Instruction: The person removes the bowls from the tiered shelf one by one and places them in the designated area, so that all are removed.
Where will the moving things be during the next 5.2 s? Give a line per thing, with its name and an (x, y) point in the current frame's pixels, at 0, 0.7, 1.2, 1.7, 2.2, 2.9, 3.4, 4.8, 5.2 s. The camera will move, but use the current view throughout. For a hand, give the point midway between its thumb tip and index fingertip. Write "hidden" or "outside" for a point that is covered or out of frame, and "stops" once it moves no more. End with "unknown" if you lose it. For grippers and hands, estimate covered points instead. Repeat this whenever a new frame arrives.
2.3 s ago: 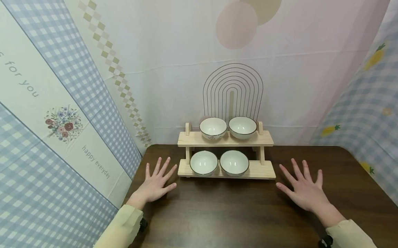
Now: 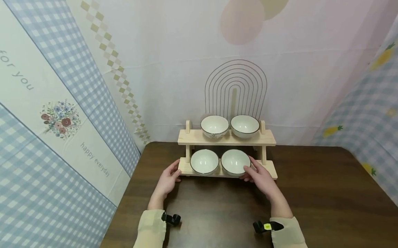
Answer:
white bowl with dark rim: (236, 163) (237, 171) (219, 191) (201, 191) (194, 190) (192, 190) (192, 192) stops
right hand: (248, 160) (247, 164) (229, 179) (212, 183) (205, 183) (204, 183) stops

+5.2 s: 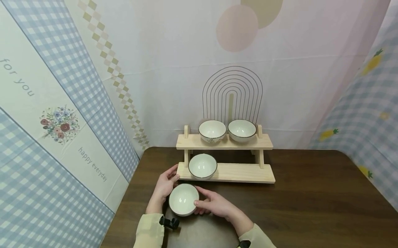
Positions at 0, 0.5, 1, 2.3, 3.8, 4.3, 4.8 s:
right hand: (196, 194) (201, 192) (222, 174) (218, 160) (215, 163) stops

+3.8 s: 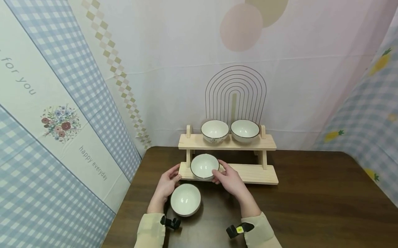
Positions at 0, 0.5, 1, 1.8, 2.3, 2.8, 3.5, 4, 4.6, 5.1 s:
white bowl with dark rim: (205, 167) (205, 168) (204, 168) (204, 168) (205, 168) (206, 168) (208, 168) (209, 168) (209, 170) (213, 178)
right hand: (216, 165) (216, 165) (216, 165) (216, 166) (217, 166) (218, 167) (220, 167) (222, 166) (222, 166) (226, 172)

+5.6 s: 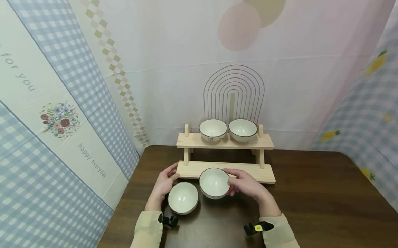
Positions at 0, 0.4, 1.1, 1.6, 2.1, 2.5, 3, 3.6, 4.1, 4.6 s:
white bowl with dark rim: (215, 183) (219, 189) (219, 197) (218, 201) stops
right hand: (226, 175) (228, 180) (227, 187) (225, 190) (224, 190) (224, 191) (223, 192) (223, 193) (223, 192) (225, 186)

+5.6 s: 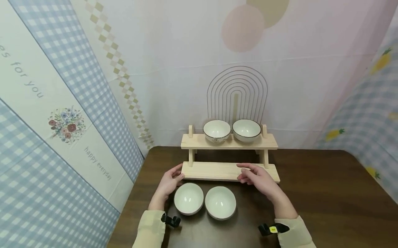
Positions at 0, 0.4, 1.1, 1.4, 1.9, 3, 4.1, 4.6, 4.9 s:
white bowl with dark rim: (247, 130) (247, 130) (247, 130) (247, 130) (247, 130) (247, 135) (247, 134) (250, 137) (251, 138)
left hand: (185, 169) (180, 164) (181, 145) (182, 140) stops
right hand: (241, 166) (251, 161) (268, 134) (268, 131) (264, 126) (260, 133) (259, 132) (262, 137) (262, 138)

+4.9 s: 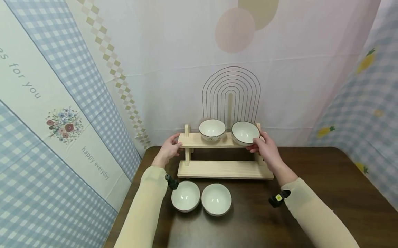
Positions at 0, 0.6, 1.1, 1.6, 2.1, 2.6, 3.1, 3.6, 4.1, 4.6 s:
white bowl with dark rim: (246, 134) (245, 138) (244, 143) (243, 153) (244, 167) (243, 179) (244, 183) (249, 186) (250, 193) (249, 201)
right hand: (257, 134) (257, 138) (255, 142) (256, 152) (257, 166) (256, 176) (256, 178) (258, 180) (260, 183) (258, 190)

